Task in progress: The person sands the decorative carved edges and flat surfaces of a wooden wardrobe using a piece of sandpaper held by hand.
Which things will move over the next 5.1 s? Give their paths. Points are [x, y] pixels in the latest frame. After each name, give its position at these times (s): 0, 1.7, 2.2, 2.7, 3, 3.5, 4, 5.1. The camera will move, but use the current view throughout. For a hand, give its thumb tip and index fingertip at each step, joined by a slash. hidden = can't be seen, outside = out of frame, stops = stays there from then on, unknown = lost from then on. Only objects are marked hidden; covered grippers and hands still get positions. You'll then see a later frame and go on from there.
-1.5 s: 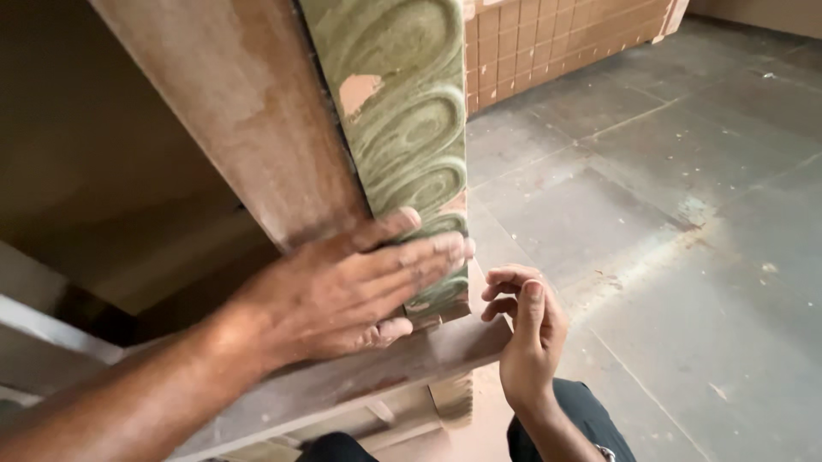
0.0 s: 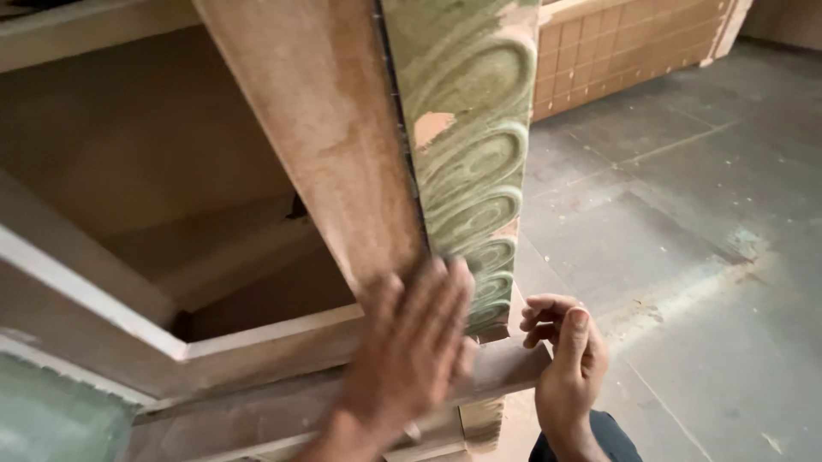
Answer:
small dark piece of sandpaper: [429, 263] [457, 22] [458, 47] [510, 324] [531, 439] [465, 336] [463, 330] [460, 327]
left hand: [470, 331]/[464, 269] [480, 211]/[468, 125] [474, 198]/[482, 135] [530, 427]/[531, 418] [507, 452]/[503, 434] [365, 316]/[269, 300] [368, 296]/[302, 272] [369, 295]/[307, 272]
right hand: [581, 312]/[534, 307] [598, 301]/[541, 302] [624, 301]/[557, 296] [524, 406]/[509, 371] [550, 404]/[539, 379] [495, 347]/[448, 331] [490, 340]/[431, 325] [479, 333]/[430, 326]

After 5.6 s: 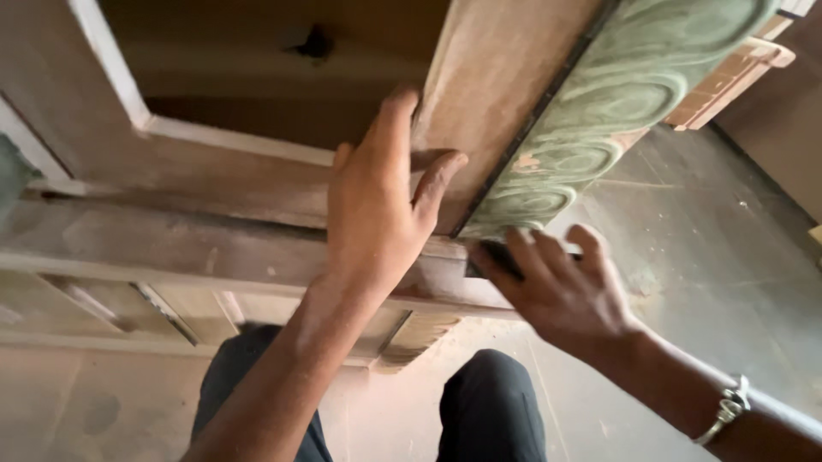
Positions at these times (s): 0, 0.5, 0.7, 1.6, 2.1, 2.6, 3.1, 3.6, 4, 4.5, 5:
small dark piece of sandpaper: [495, 259] [528, 260] [525, 256] [503, 256] [566, 270] [552, 258] [562, 267] [521, 253] [568, 278] [537, 268] [539, 271]
right hand: [529, 277]/[495, 250] [519, 263]/[491, 241] [523, 264]/[495, 240] [503, 266]/[478, 245] [556, 285]/[539, 255] [534, 294]/[524, 247] [552, 291]/[536, 248] [528, 269]/[491, 232] [557, 283]/[521, 243] [542, 299]/[515, 260] [535, 286]/[512, 256]

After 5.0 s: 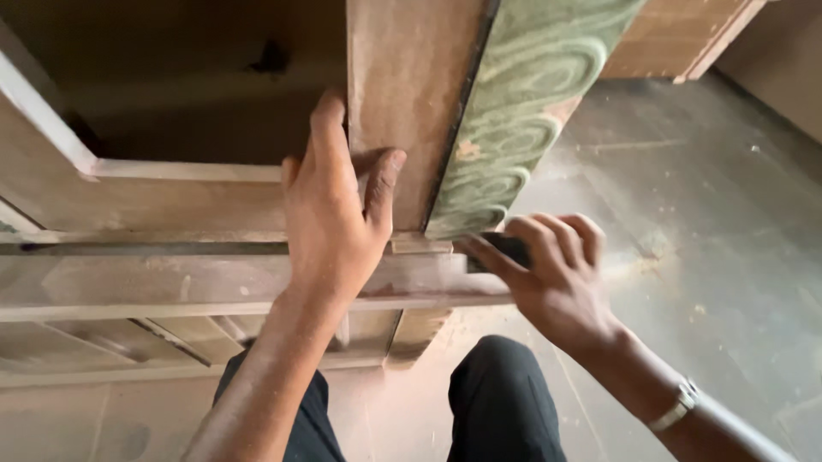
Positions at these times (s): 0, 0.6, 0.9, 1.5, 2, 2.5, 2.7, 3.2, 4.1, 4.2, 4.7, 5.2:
small dark piece of sandpaper: [498, 252] [472, 255] [489, 257] [511, 252] [468, 236] [480, 251] [486, 257] [569, 229] [507, 251] [498, 248] [528, 236] [485, 247]
left hand: [392, 161]/[335, 102] [389, 157]/[334, 99] [391, 156]/[337, 99] [389, 161]/[336, 104] [394, 152]/[340, 97] [394, 161]/[339, 106] [390, 167]/[338, 110] [460, 257]/[441, 198] [494, 243]/[474, 254] [503, 242]/[483, 252] [525, 236]/[510, 244] [502, 242]/[486, 252]
right hand: [499, 267]/[468, 242] [472, 271]/[443, 249] [483, 264]/[462, 241] [502, 253]/[482, 234] [498, 261]/[485, 243] [505, 246]/[500, 234] [489, 259]/[478, 245] [535, 234]/[532, 218] [556, 248]/[555, 232] [559, 246]/[560, 232] [551, 242]/[551, 228] [551, 240]/[547, 226]

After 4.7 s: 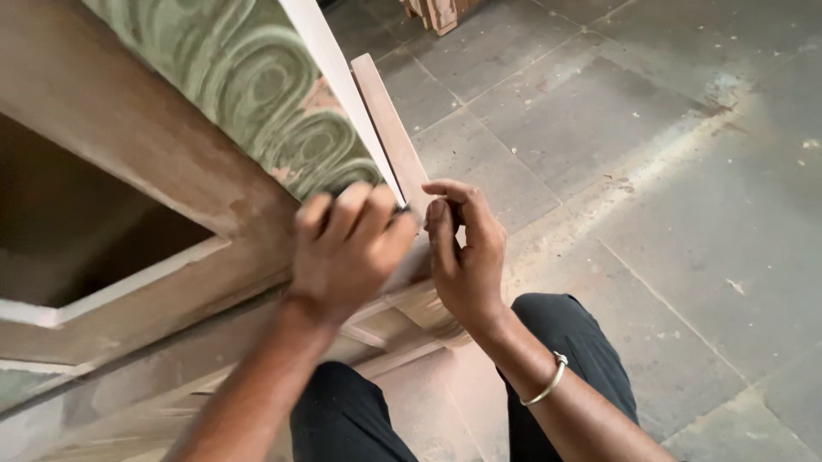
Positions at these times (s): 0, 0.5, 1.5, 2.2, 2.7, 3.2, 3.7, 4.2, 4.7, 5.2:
small dark piece of sandpaper: [403, 212] [379, 237] [379, 239] [347, 259] [400, 231] [436, 213] [404, 239] [397, 275] [388, 317] [403, 257]
left hand: [398, 214]/[388, 228] [395, 225]/[383, 241] [384, 223]/[375, 242] [350, 259]/[344, 263] [389, 232]/[387, 228] [421, 222]/[416, 229] [422, 228]/[418, 231] [431, 223]/[425, 235] [398, 332]/[390, 316] [325, 277]/[307, 258]
right hand: [442, 202]/[435, 188] [440, 200]/[432, 187] [440, 206]/[430, 196] [455, 202]/[436, 192] [454, 201]/[436, 193] [463, 195]/[443, 185] [482, 201]/[456, 188] [486, 195]/[459, 182] [417, 350]/[421, 313] [421, 275]/[391, 246]

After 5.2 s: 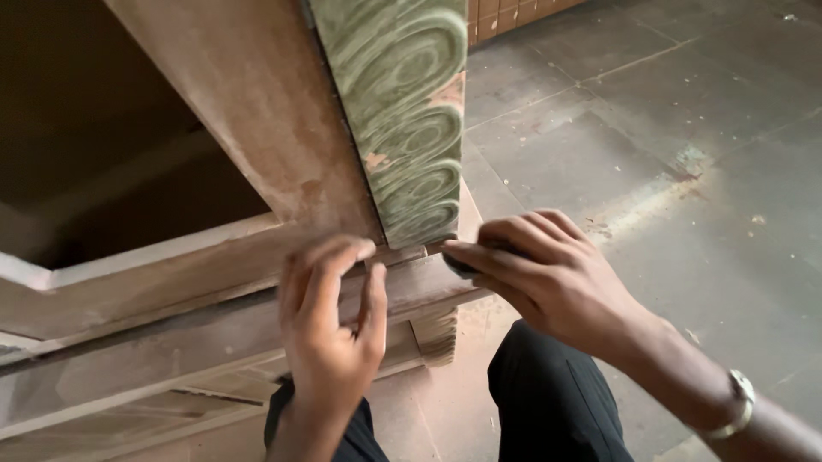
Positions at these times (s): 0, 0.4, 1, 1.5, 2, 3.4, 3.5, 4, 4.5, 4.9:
small dark piece of sandpaper: [461, 263] [435, 238] [407, 245] [435, 234] [433, 230] [451, 209] [444, 215] [438, 208] [431, 200] [426, 194]
left hand: [385, 273]/[374, 251] [361, 246]/[355, 233] [368, 248]/[364, 241] [367, 250]/[361, 249] [376, 252]/[370, 252] [399, 291]/[368, 239] [399, 292]/[369, 242] [386, 289]/[362, 254] [379, 291]/[353, 247] [378, 286]/[354, 256]
right hand: [475, 283]/[452, 251] [462, 248]/[440, 237] [433, 246]/[420, 242] [445, 240]/[420, 231] [441, 242]/[419, 229] [456, 225]/[436, 211] [458, 231]/[429, 214] [403, 234]/[366, 224] [405, 238]/[376, 226] [391, 232]/[361, 219]

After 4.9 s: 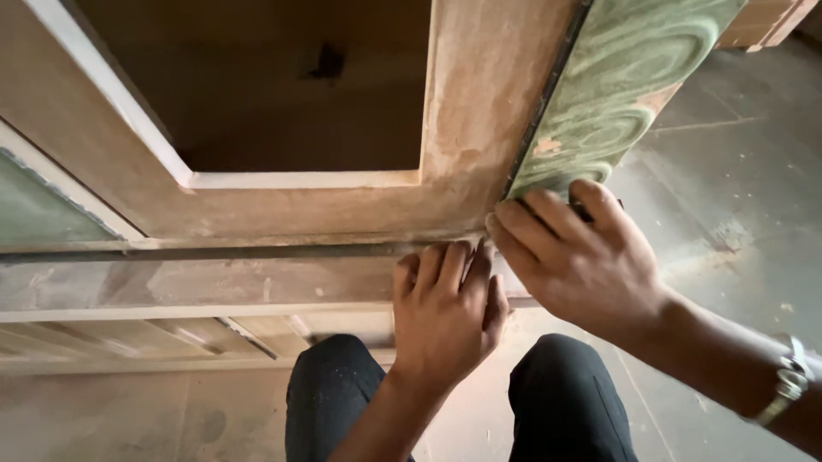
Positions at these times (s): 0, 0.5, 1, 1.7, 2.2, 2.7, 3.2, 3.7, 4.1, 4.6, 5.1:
small dark piece of sandpaper: [584, 208] hidden hidden [614, 218] [703, 170] [611, 197] [676, 149] [633, 171] [626, 167] [610, 186] [550, 196]
left hand: [499, 280]/[486, 245] [606, 314]/[600, 273] [530, 295]/[520, 226] [528, 275]/[549, 216] [517, 274]/[527, 213] [493, 259]/[487, 212] [485, 252]/[478, 212] [493, 262]/[487, 223] [503, 266]/[495, 221] [514, 276]/[509, 208] [500, 261]/[494, 193]
right hand: [530, 233]/[509, 213] [466, 242]/[446, 221] [574, 241]/[558, 217] [593, 230]/[592, 209] [612, 206]/[616, 194] [534, 223]/[518, 205] [554, 212]/[544, 197] [564, 214]/[549, 197] [551, 218]/[534, 205] [577, 209]/[574, 192] [559, 221]/[541, 196]

